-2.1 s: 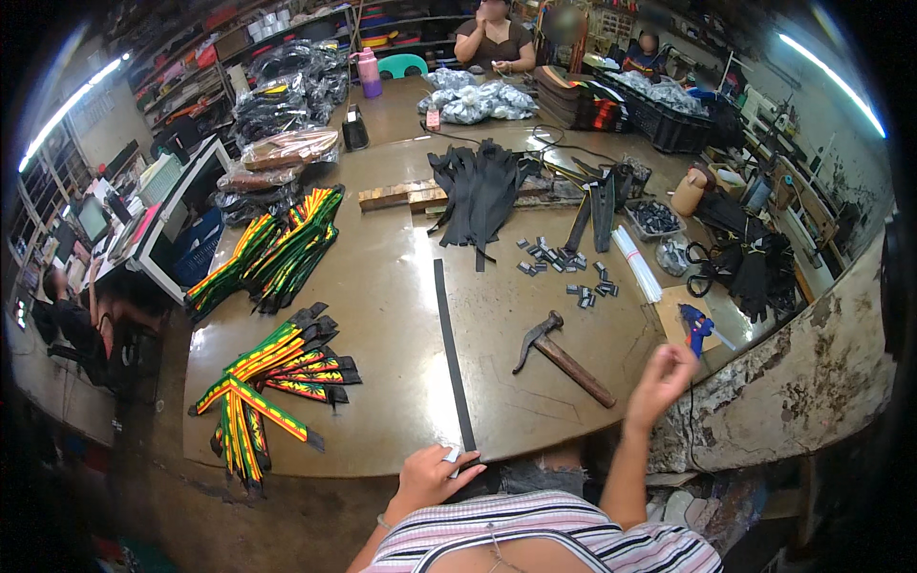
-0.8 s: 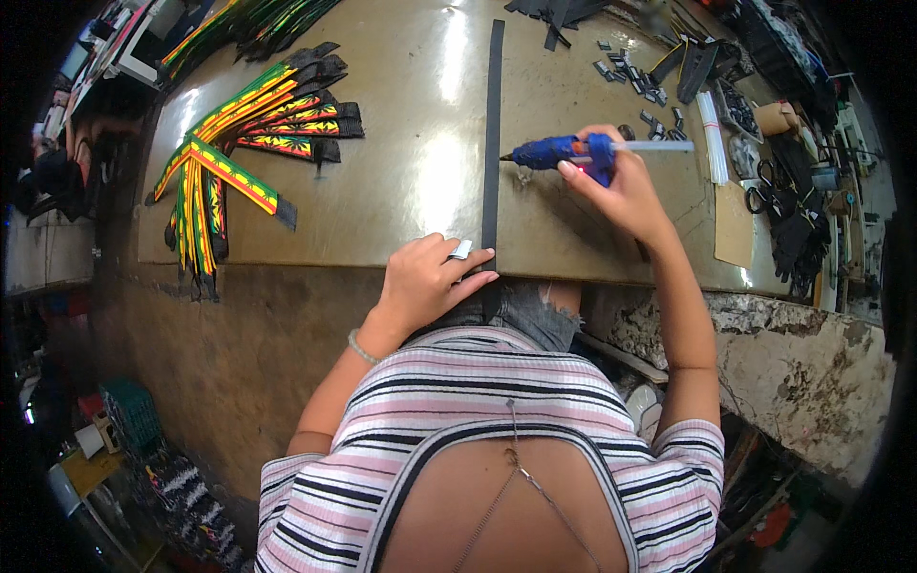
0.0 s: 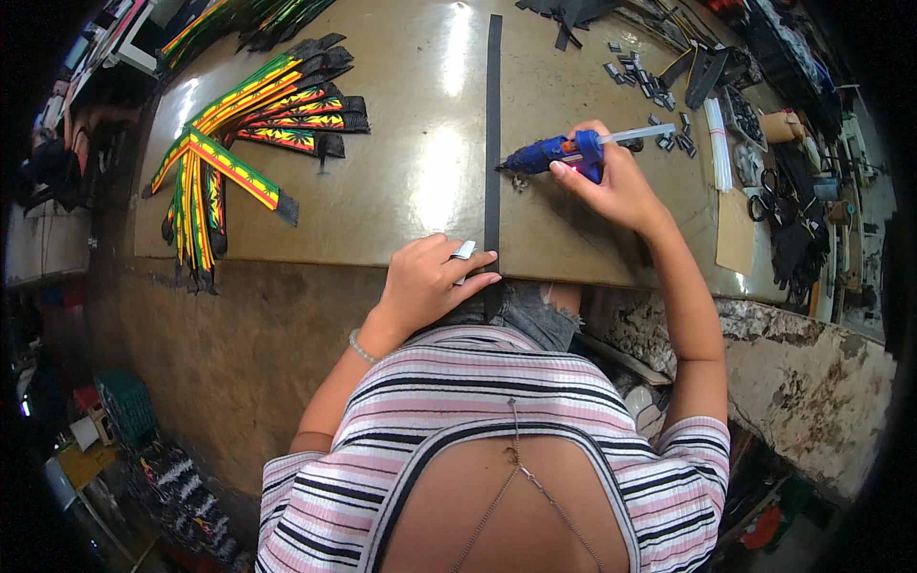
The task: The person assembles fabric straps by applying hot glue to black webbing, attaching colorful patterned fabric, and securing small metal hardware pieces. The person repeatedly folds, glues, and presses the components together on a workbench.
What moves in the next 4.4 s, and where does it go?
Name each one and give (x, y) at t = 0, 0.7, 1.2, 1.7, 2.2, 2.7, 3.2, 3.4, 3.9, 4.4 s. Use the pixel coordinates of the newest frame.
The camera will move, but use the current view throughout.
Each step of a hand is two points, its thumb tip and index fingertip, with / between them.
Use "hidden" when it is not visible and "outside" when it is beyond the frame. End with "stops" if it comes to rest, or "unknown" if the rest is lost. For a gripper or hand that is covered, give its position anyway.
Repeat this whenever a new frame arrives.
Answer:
blue hot glue gun: (559, 153) (741, 171) (751, 237) (749, 244) (749, 244) (749, 244) (749, 244) (749, 244) (633, 157) (563, 149)
green, yellow and red V-shaped strap: (192, 136) (192, 136) (193, 134) (456, 52) (497, 156) stops
small white tag: (464, 249) (475, 243) (464, 204) (453, 165) (442, 128) (445, 132) (450, 134) stops
left hand: (492, 280)/(490, 257) (494, 281)/(491, 257) (192, 136)/(184, 130) (321, 30)/outside (484, 157)/(452, 159) (487, 159)/(452, 158) (490, 157)/(474, 146) (487, 162)/(479, 152) (479, 164)/(472, 159) (481, 164)/(471, 159)
right hand: (555, 168)/(568, 144) (722, 178)/(732, 179) (736, 243)/(726, 248) (604, 119)/(583, 41) (514, 158)/(515, 150) (513, 163)/(512, 151) (529, 180)/(516, 156) (711, 226)/(714, 233) (633, 174)/(651, 158) (549, 164)/(574, 145)

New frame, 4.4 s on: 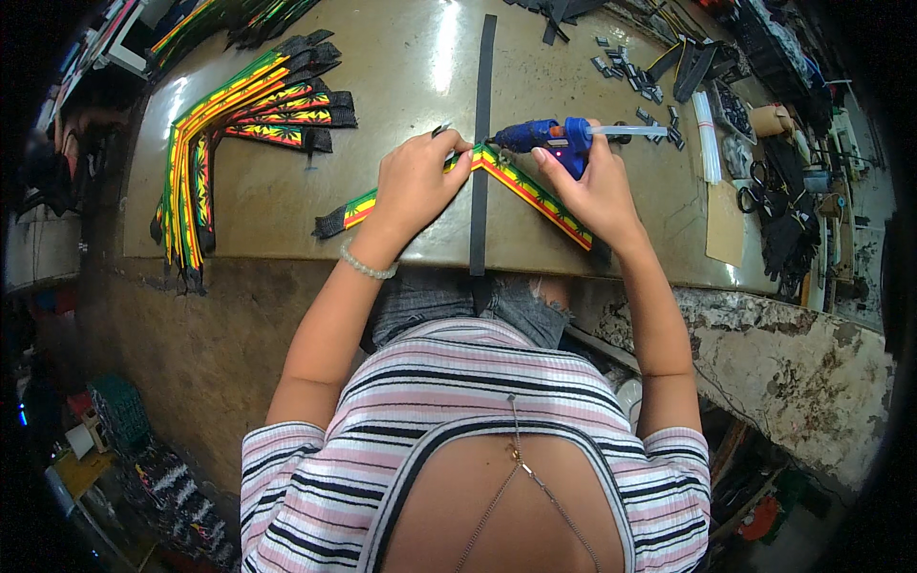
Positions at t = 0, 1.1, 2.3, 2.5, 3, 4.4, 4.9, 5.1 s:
blue hot glue gun: (550, 139) (743, 244) stops
green, yellow and red V-shaped strap: (481, 155) (482, 167) (497, 166) (497, 166) (497, 166) (485, 166) stops
small black and white label: hidden hidden (634, 128) (633, 127) (519, 206) (471, 169) stops
small white tag: (440, 130) (433, 146) hidden hidden hidden (418, 151) (426, 153) (429, 154)
right hand: (536, 156)/(561, 138) (730, 241)/(735, 260) (639, 140)/(640, 135) (640, 133)/(641, 132) (542, 209)/(535, 192) (491, 281)/(477, 248) (503, 178)/(491, 161) (492, 155)/(488, 149)

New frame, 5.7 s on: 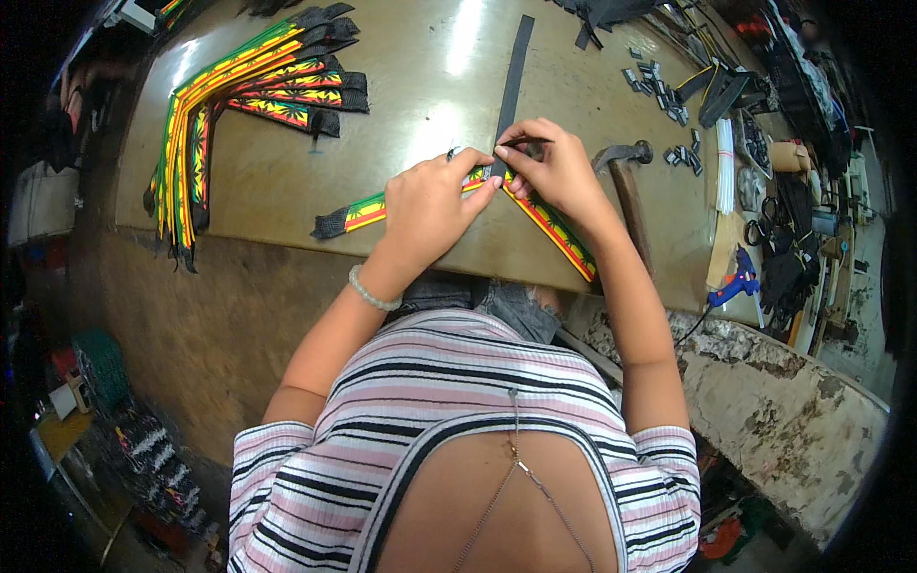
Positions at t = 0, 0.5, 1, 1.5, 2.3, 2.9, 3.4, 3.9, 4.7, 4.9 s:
wooden-handled hammer: (630, 198) (630, 198) (630, 198) (638, 198) (556, 209) (653, 209) stops
black webbing strip: (504, 133) (506, 132) (506, 128) (505, 129) (505, 129) (578, 134) (543, 135) (504, 173) (508, 194) (506, 193)
green, yellow and red V-shaped strap: (500, 170) (497, 174) (496, 173) (495, 175) (496, 173) (543, 165) (530, 218) (507, 186) stops
small white tag: (453, 152) (445, 149) hidden hidden hidden hidden (458, 161) (461, 159) (480, 173) (481, 172)
left hand: (492, 182)/(487, 159) (477, 172)/(484, 154) (475, 177)/(479, 163) (460, 186)/(465, 168) (462, 189)/(458, 173) (518, 201)/(508, 196) (503, 198)/(479, 193) (494, 185)/(484, 171) (492, 192)/(511, 178) (493, 195)/(515, 178)
right hand: (502, 153)/(503, 148) (519, 197)/(512, 174) (506, 218)/(496, 182) (635, 194)/(649, 203) (563, 215)/(548, 231) (557, 171)/(525, 161) (522, 169)/(502, 155) (514, 186)/(515, 152) (507, 265)/(493, 249) (638, 273)/(647, 272)

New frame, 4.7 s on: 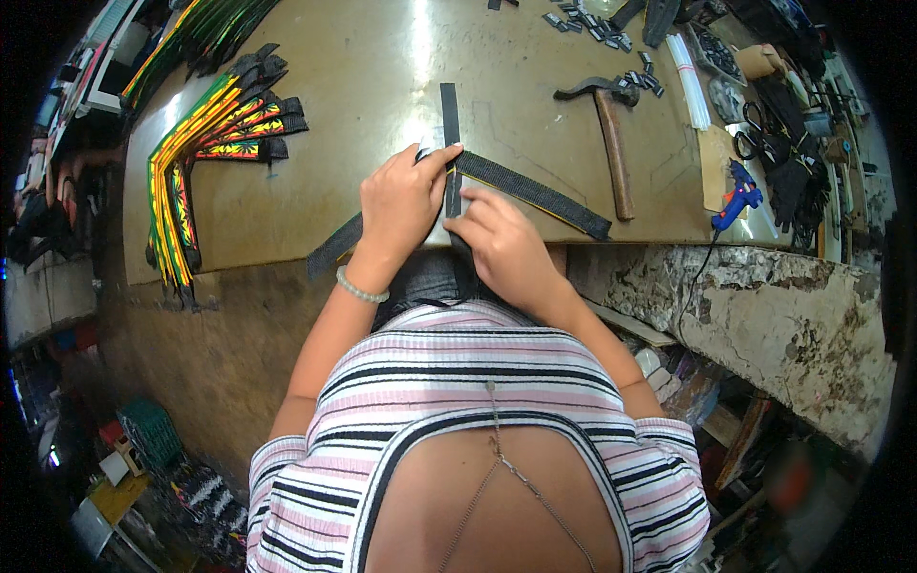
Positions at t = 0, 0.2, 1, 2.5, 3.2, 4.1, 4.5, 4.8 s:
blue hot glue gun: (741, 196) (741, 196) (515, 131) (738, 194) stops
black webbing strip: (454, 165) (454, 165) (451, 168) (460, 138) stops
small folded printed label: hidden hidden hidden (462, 208) (499, 189) (494, 183) (484, 182) (483, 182)
small white tag: (424, 153) (424, 152) (404, 182) hidden (427, 154) (416, 161) (410, 167) (407, 164)
left hand: (441, 168)/(455, 149) (441, 170)/(458, 148) (434, 189)/(433, 169) (423, 126)/(505, 157) (479, 181)/(484, 175) (481, 185)/(477, 179) (469, 194)/(465, 189) (467, 191)/(462, 188)
right hand: (472, 234)/(451, 221) (617, 210)/(628, 207) (518, 150)/(538, 120) (478, 218)/(479, 190) (514, 179)/(487, 161) (501, 188)/(491, 173) (499, 190)/(487, 179) (494, 188)/(484, 178)

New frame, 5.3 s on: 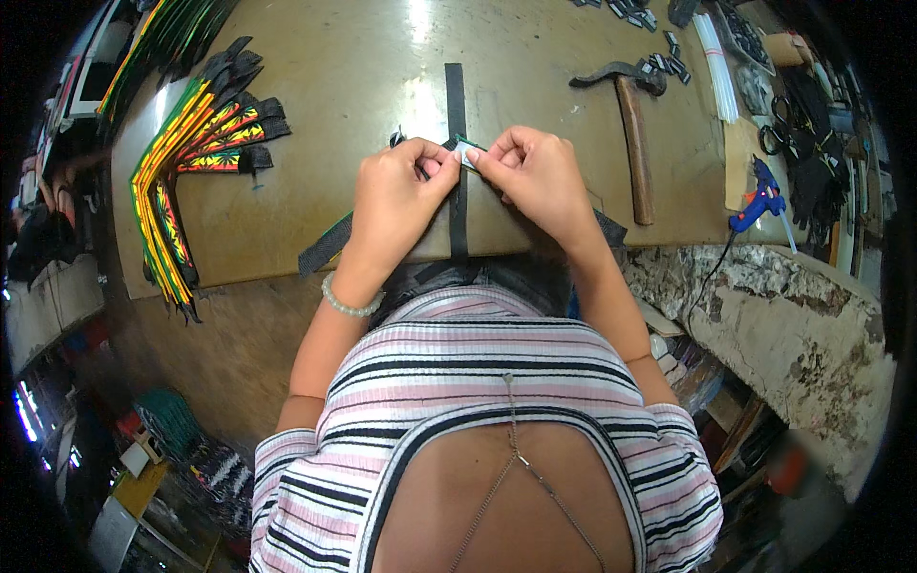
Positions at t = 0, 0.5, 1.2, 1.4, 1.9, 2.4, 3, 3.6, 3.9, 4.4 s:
wooden-handled hammer: (635, 136) (635, 136) (635, 136) (635, 136) (635, 136) (635, 136) (632, 147) (528, 195) (600, 142) (620, 152)
black webbing strip: (458, 163) (458, 163) (467, 173) (464, 168) (462, 158) (462, 102) (453, 111) stops
green, yellow and red V-shaped strap: (457, 149) (457, 149) (457, 149) (457, 149) (461, 145) (464, 150) (452, 177) stops
small folded printed label: (467, 155) (464, 155) (464, 153) (464, 149) (468, 161) (474, 174) (474, 174) (474, 174) (473, 177) (466, 180)
small white tag: (397, 138) (378, 131) (399, 151) (393, 140) (396, 140) (426, 147) (386, 162) (382, 152) (410, 152) (386, 193)
left hand: (457, 161)/(442, 162) (449, 151)/(427, 153) (449, 185)/(442, 172) (448, 169)/(436, 160) (451, 159)/(432, 143) (463, 160)/(456, 129) (419, 164)/(420, 128) (432, 160)/(425, 144) (481, 179)/(442, 157) (446, 204)/(439, 194)
right hand: (471, 156)/(492, 162) (469, 159)/(490, 167) (466, 159)/(488, 165) (470, 159)/(490, 166) (477, 144)/(461, 120) (484, 42)/(464, 30) (593, 176)/(596, 167) (520, 219)/(538, 219) (599, 160)/(618, 155) (479, 197)/(490, 171)

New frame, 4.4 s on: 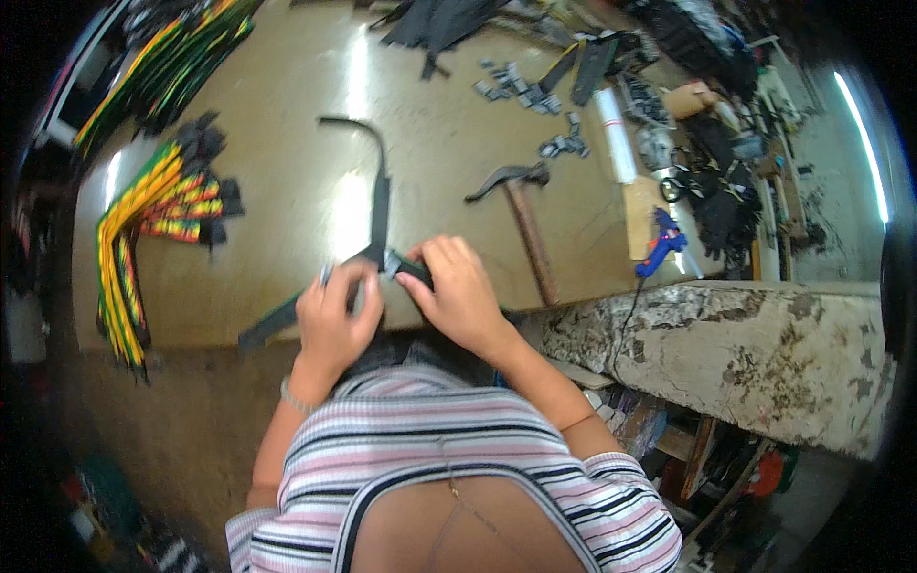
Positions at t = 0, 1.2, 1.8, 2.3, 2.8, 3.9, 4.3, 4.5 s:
blue hot glue gun: (665, 244) (665, 244) (665, 244) (665, 244) (665, 244) (665, 244) (678, 227) (611, 161)
black webbing strip: (381, 203) (623, 38) hidden hidden hidden hidden hidden hidden
green, yellow and red V-shaped strap: (381, 259) (614, 44) hidden hidden hidden hidden hidden hidden
small white tag: (325, 274) (370, 317) (333, 279) (334, 261) (345, 287) (329, 317) stops
black webbing strip: hidden (434, 33) (431, 36) (369, 172) (392, 203) (357, 213) (359, 224) (358, 222)
left hand: (376, 284)/(370, 275) (397, 314)/(384, 323) (364, 282)/(372, 283) (374, 283)/(366, 287) (383, 312)/(371, 307) (370, 333)/(367, 311) stops
right hand: (404, 278)/(412, 254) (618, 36)/(620, 42) (425, 71)/(421, 73) (372, 249)/(360, 249) (386, 70)/(399, 82) (631, 214)/(644, 227) (659, 215)/(670, 220) (598, 189)/(609, 176)

